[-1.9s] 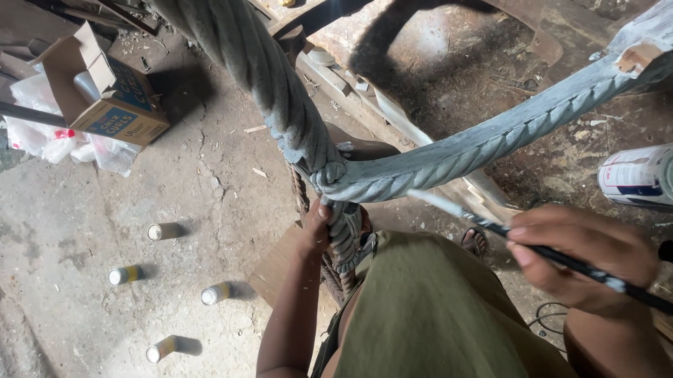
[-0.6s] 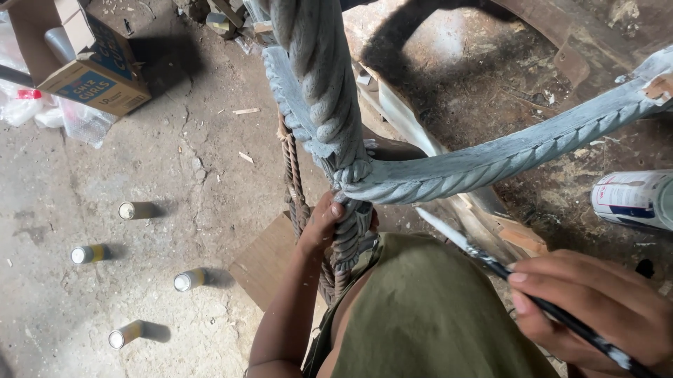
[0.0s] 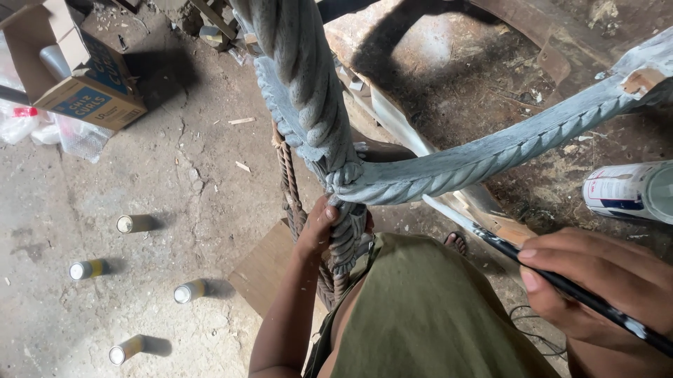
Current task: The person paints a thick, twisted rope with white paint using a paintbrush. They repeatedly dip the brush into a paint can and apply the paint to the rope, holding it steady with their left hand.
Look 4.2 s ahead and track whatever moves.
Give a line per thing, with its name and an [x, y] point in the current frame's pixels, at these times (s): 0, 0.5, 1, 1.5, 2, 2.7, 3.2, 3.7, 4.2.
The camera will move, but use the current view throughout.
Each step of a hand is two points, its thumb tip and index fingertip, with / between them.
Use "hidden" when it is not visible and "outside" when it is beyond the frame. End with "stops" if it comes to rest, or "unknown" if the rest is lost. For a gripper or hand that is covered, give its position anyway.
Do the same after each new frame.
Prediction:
black-handled paintbrush: [542, 271] [529, 282] [521, 276] [504, 275] [482, 288] [505, 283] [500, 287] [527, 271] [561, 269]
left hand: [336, 211]/[368, 205] [334, 213]/[365, 207] [335, 213]/[363, 199] [333, 212]/[362, 207] [335, 210]/[334, 224] [335, 212]/[365, 220] [335, 213]/[367, 203] [333, 213]/[365, 202] [335, 213]/[344, 227]
right hand: [529, 291]/[518, 253] [525, 289]/[528, 278] [517, 290]/[527, 271] [501, 290]/[507, 271] [483, 301]/[479, 285] [503, 303]/[501, 285] [505, 296]/[496, 281] [526, 271]/[515, 264] [560, 292]/[559, 269]

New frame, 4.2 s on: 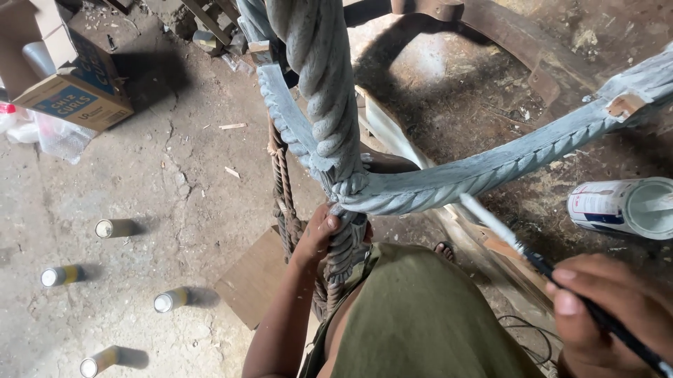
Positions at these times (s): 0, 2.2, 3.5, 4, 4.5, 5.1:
black-handled paintbrush: [563, 279] outside hidden hidden [594, 270] [490, 289]
left hand: [339, 221]/[346, 235] [329, 223]/[360, 215] [336, 212]/[360, 212] [341, 213]/[364, 211] [332, 214]/[360, 215] [332, 216]/[357, 212]
right hand: [562, 301]/[560, 279] outside unknown

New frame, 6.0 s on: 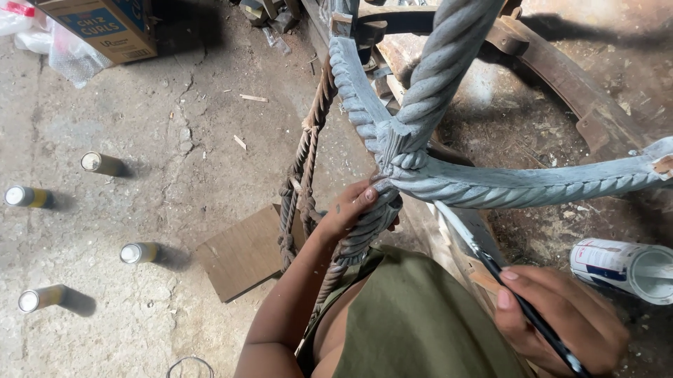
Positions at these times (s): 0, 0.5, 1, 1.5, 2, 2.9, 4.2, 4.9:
black-handled paintbrush: [510, 288] [527, 282] [535, 285] [532, 289] [570, 272] [585, 248] [608, 244] [604, 247]
right hand: [503, 286]/[507, 278] [523, 291]/[530, 284] [538, 301]/[539, 280] [526, 299]/[531, 281] [563, 271]/[569, 252] [583, 248]/[584, 234] [606, 243]/[603, 229] [601, 247]/[599, 231]

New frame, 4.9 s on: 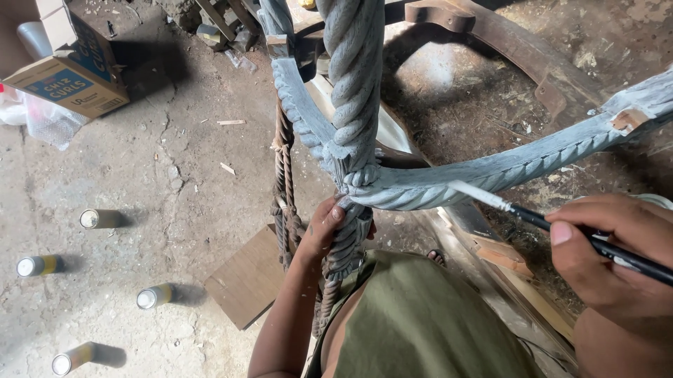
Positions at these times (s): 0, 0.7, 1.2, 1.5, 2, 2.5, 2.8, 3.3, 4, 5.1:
black-handled paintbrush: [563, 231] [541, 255] [553, 247] [519, 270] [541, 260] [543, 255] [550, 249] [523, 278] [524, 285] [520, 300]
left hand: [344, 211]/[365, 213] [343, 211]/[366, 212] [341, 211]/[367, 211] [343, 212]/[367, 212] [342, 212]/[365, 215] [343, 211]/[365, 213] [343, 211]/[368, 215] [343, 212]/[367, 214] [343, 212]/[369, 213] [342, 214]/[369, 227]
right hand: [559, 233]/[557, 214] [542, 258]/[535, 244] [561, 261]/[558, 239] [498, 260]/[496, 255] [533, 274]/[532, 255] [544, 254]/[539, 241] [552, 247]/[549, 232] [520, 283]/[514, 263] [509, 287]/[504, 270] [515, 304]/[514, 291]

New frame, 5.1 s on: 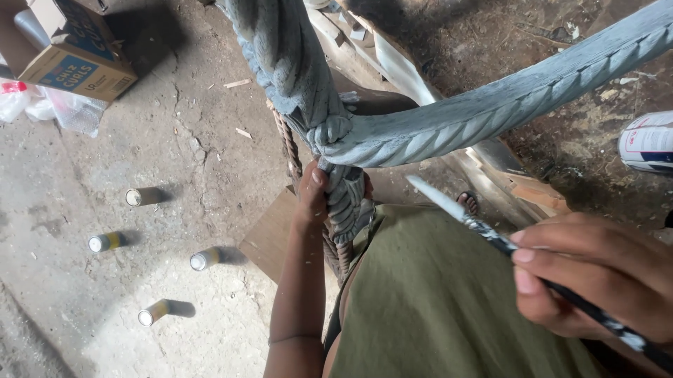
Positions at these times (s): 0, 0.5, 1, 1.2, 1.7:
black-handled paintbrush: [529, 260] [533, 256] [506, 258] [530, 249] [537, 241]
left hand: [321, 174]/[363, 182] [322, 173]/[363, 175] [323, 169]/[360, 168] stops
right hand: [523, 264]/[522, 250] [522, 258]/[521, 234] [497, 257]/[493, 243] [520, 258]/[516, 236] [527, 250]/[525, 230]

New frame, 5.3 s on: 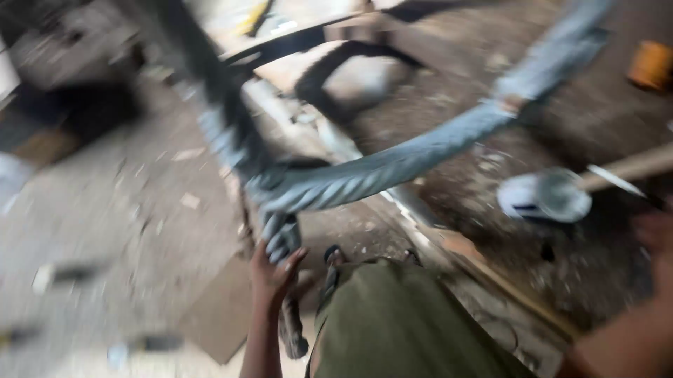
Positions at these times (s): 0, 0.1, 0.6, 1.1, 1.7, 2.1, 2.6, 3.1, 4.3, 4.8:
black-handled paintbrush: [650, 200] [651, 221] [607, 213] [622, 232] [627, 259] [598, 252] [492, 277] [365, 298] [331, 295] [363, 284]
left hand: [303, 249]/[284, 232] [302, 256]/[283, 243] [294, 246]/[276, 235] [305, 251]/[287, 246] [308, 245]/[287, 237] [313, 246]/[294, 245] [314, 254]/[297, 252] stops
right hand: [668, 216]/[665, 200] [645, 203]/[648, 212] [569, 196]/[569, 200] [589, 208]/[577, 226] [595, 232]/[593, 233] [590, 239]/[586, 236] [484, 288]/[495, 277] [355, 302]/[362, 292] [322, 301]/[327, 294] [355, 284]/[362, 284]

